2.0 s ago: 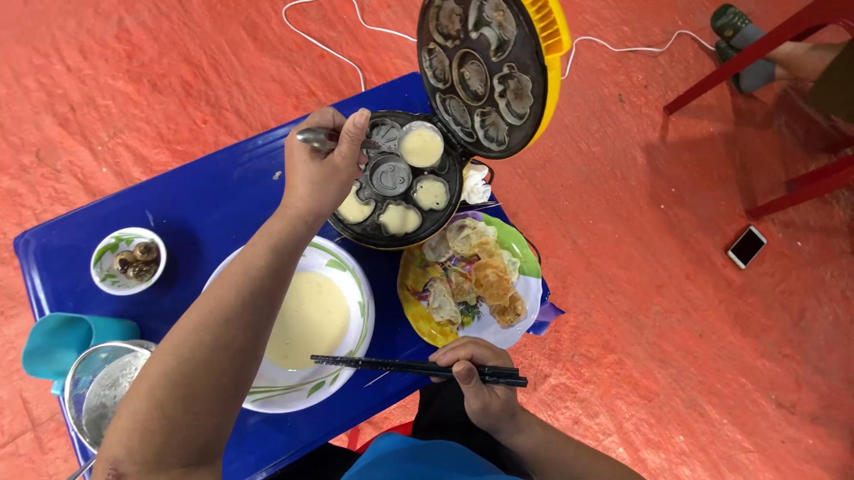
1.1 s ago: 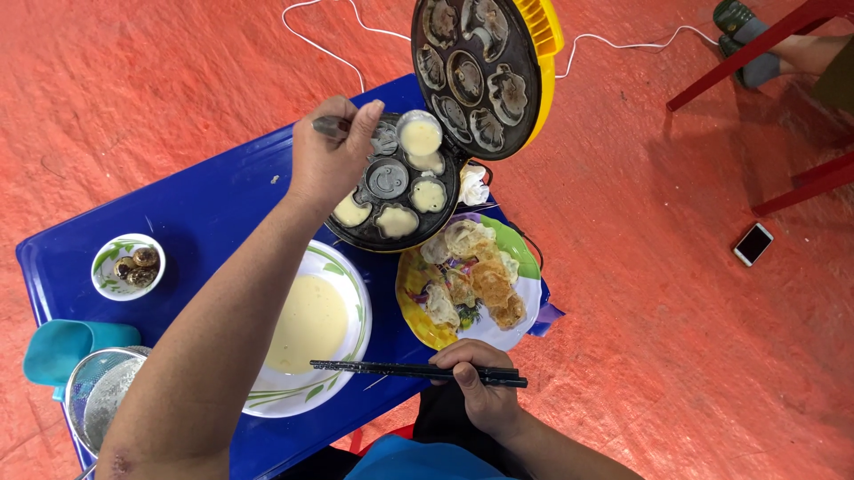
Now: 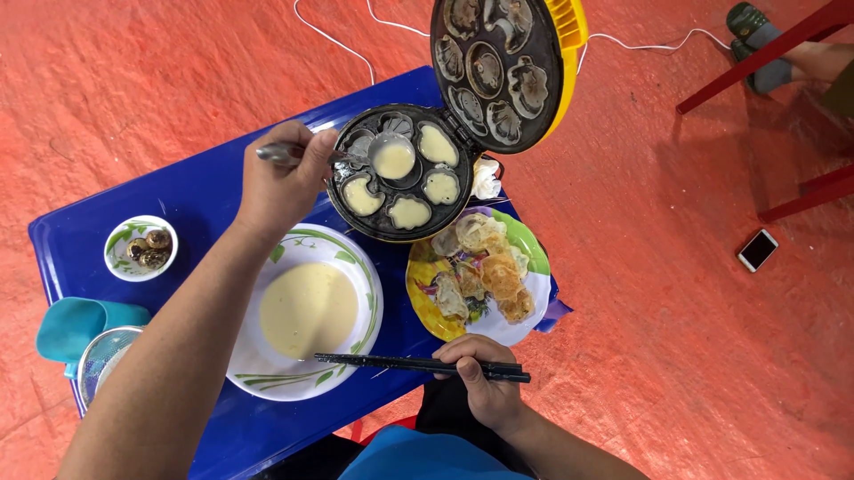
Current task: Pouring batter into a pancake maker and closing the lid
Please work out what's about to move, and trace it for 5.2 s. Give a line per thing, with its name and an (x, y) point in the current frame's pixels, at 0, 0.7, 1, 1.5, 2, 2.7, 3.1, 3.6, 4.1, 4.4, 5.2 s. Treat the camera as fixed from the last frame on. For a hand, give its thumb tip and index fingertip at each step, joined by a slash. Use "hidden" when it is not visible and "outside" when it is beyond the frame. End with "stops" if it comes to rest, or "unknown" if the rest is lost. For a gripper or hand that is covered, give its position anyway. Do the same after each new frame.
metal ladle: (360, 157) (377, 159) (369, 144) (346, 135) (366, 116) (374, 111) (374, 105) (333, 137) (183, 325) (226, 358) (279, 359)
pair of black chopsticks: (423, 365) (419, 366) (421, 366) (420, 367) (423, 367) (422, 366) (424, 365) (419, 371) (447, 337) (446, 339) (453, 338)
left hand: (336, 131)/(320, 161) (367, 147)/(338, 173) (357, 132)/(329, 161) (311, 98)/(302, 132) (360, 92)/(335, 124) (395, 124)/(364, 134) (399, 137)/(366, 143) (280, 116)/(274, 153) (98, 363)/(114, 393) (232, 398)/(227, 411) (262, 375)/(261, 394)
right hand: (461, 359)/(440, 363) (457, 359)/(437, 364) (459, 359)/(438, 364) (459, 360)/(438, 365) (460, 359)/(440, 364) (459, 358)/(439, 363) (461, 358)/(441, 363) (459, 362)/(439, 367) (497, 339)/(474, 335) (502, 339)/(478, 336) (517, 339)/(490, 336)

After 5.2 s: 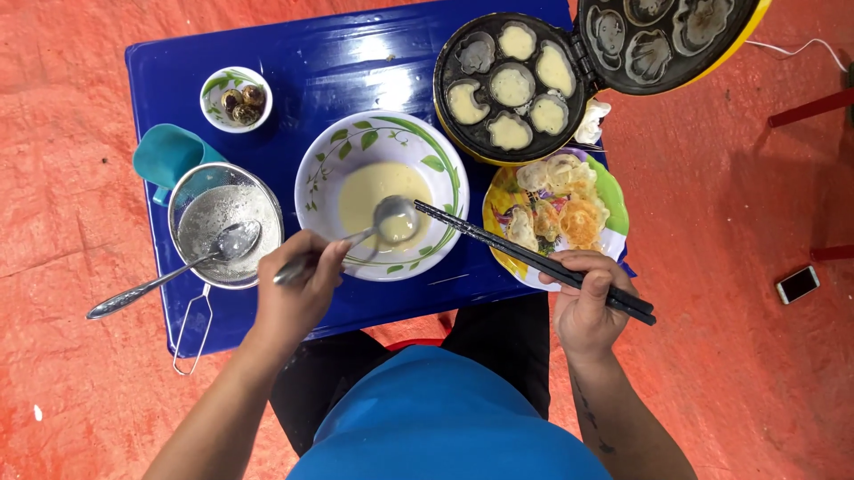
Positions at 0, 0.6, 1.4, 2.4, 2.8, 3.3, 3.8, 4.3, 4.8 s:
metal ladle: (363, 235) (315, 172) (466, 26) (463, 23) (467, 20) (473, 20) (378, 107) (353, 176) (381, 184)
pair of black chopsticks: (534, 260) (536, 249) (507, 260) (498, 264) (492, 270) (490, 270) (435, 240) (431, 240) (437, 246)
left hand: (347, 244)/(340, 262) (267, 161)/(271, 192) (465, 16)/(432, 46) (464, 52)/(429, 63) (478, 58)/(442, 60) (477, 74)/(446, 74) (340, 122)/(338, 149) (376, 217)/(350, 231) (407, 227)/(379, 228)
right hand: (606, 273)/(569, 268) (606, 261)/(570, 259) (556, 264)/(524, 264) (544, 267)/(514, 267) (537, 273)/(509, 274) (529, 272)/(504, 273) (459, 233)/(465, 243) (458, 233)/(452, 220) (458, 241)/(450, 228)

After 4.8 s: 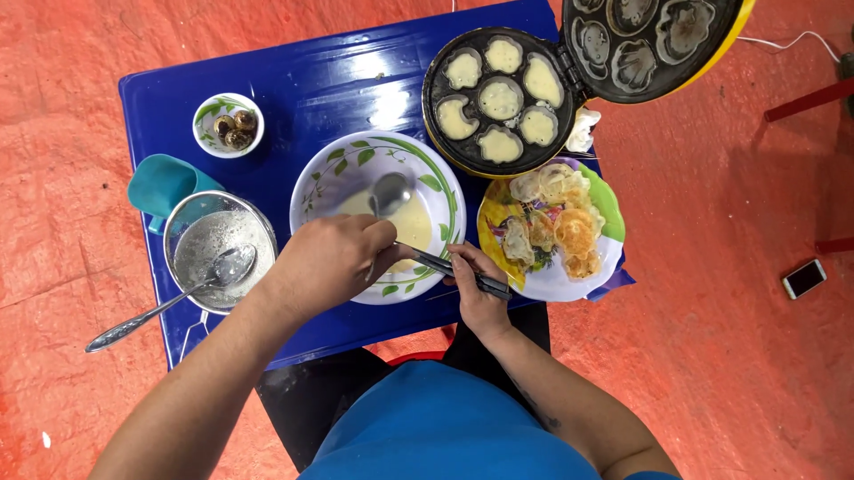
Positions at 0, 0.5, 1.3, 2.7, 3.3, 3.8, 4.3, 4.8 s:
metal ladle: (376, 207) (388, 221) (371, 106) (483, 39) (512, 67) (515, 66) (526, 55) (512, 53)
left hand: (405, 248)/(377, 250) (391, 206)/(369, 218) (337, 42)/(325, 88) outside/(446, 29) (520, 75)/(479, 86) (525, 77)/(482, 87) (536, 57)/(489, 72) (527, 60)/(489, 71)
right hand: (458, 256)/(449, 244) (457, 258)/(449, 248) (464, 265)/(450, 261) stops

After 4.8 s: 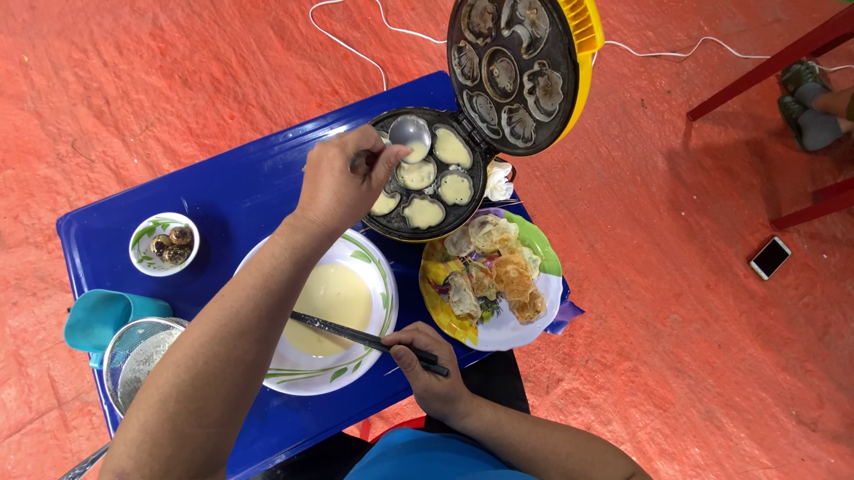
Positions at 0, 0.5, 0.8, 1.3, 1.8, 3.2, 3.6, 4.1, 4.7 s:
metal ladle: (392, 144) (400, 141) (433, 167) (447, 174) (436, 172) (438, 127) (447, 124) (405, 133) (395, 166)
left hand: (407, 148)/(376, 163) (397, 132)/(365, 158) (430, 164)/(394, 186) (463, 206)/(428, 205) (450, 201)/(414, 203) (440, 124)/(404, 145) (464, 183)/(424, 183) (374, 116)/(355, 150) (409, 211)/(377, 214)

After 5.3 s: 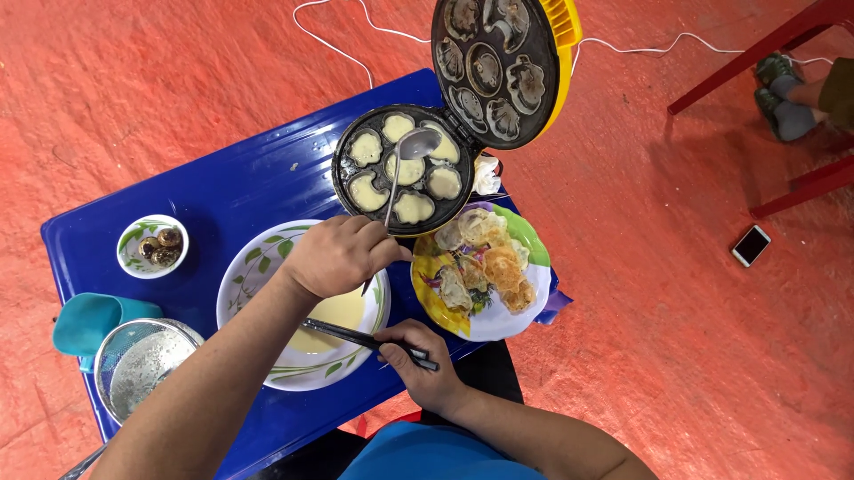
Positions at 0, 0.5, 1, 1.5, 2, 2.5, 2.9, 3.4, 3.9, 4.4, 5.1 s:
metal ladle: (396, 176) (396, 184) (392, 184) (247, 233) (211, 334) (293, 339) (285, 334) (278, 199) (391, 164) (396, 173) (399, 180)
pair of black chopsticks: (363, 340) (363, 340) (365, 343) (359, 340) (380, 309) (394, 308) (403, 300) (412, 304) (412, 314) (409, 318) (408, 323)
left hand: (409, 257)/(386, 248) (411, 258)/(383, 252) (402, 256)/(388, 250) (190, 290)/(198, 312) (153, 409)/(168, 422) (318, 381)/(295, 398) (261, 355)/(255, 373) (237, 212)/(225, 249) (404, 202)/(372, 209) (419, 228)/(385, 230) (422, 249)/(388, 248)
right hand: (383, 347)/(376, 338) (383, 348)/(376, 340) (384, 349)/(378, 342) (392, 348)/(382, 345) (421, 325)/(410, 318) (440, 323)/(427, 316) (456, 316)/(441, 309) (459, 319)/(444, 313) (453, 328)/(436, 324) (451, 331)/(432, 328) (448, 337)/(431, 334)

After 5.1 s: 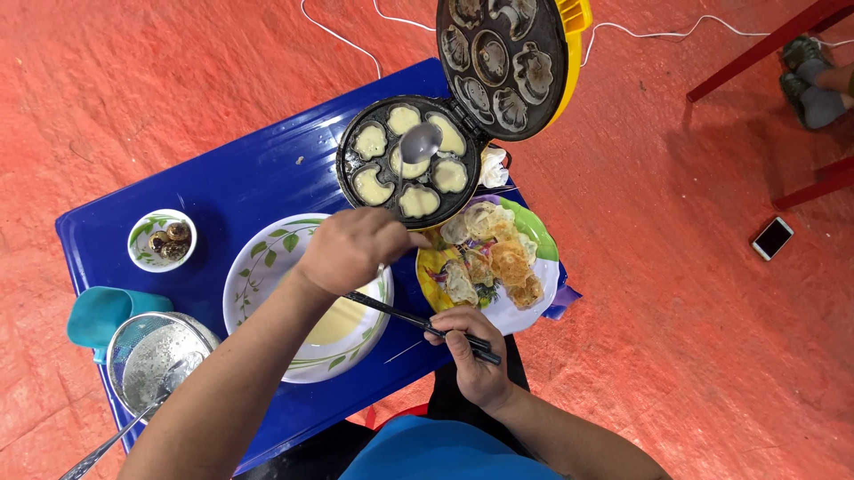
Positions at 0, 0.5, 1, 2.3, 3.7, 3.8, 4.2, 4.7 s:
metal ladle: (402, 173) (209, 241) (249, 325) (251, 187) (345, 139) (344, 142) (305, 150) (202, 317)
pair of black chopsticks: (411, 319) (390, 323) (403, 296) (423, 295) (441, 295) (440, 298) (427, 308) (367, 321)
left hand: (425, 244)/(391, 242) (147, 326)/(174, 332) (237, 385)/(236, 398) (181, 177)/(191, 215) (363, 164)/(330, 179) (365, 169)/(334, 183) (276, 148)/(263, 181) (90, 354)/(119, 380)
right hand: (452, 333)/(434, 330) (426, 340)/(414, 333) (444, 318)/(434, 312) (471, 305)/(457, 305) (490, 313)/(473, 308) (490, 313)/(472, 310) (480, 321)/(461, 318) (407, 335)/(400, 315)

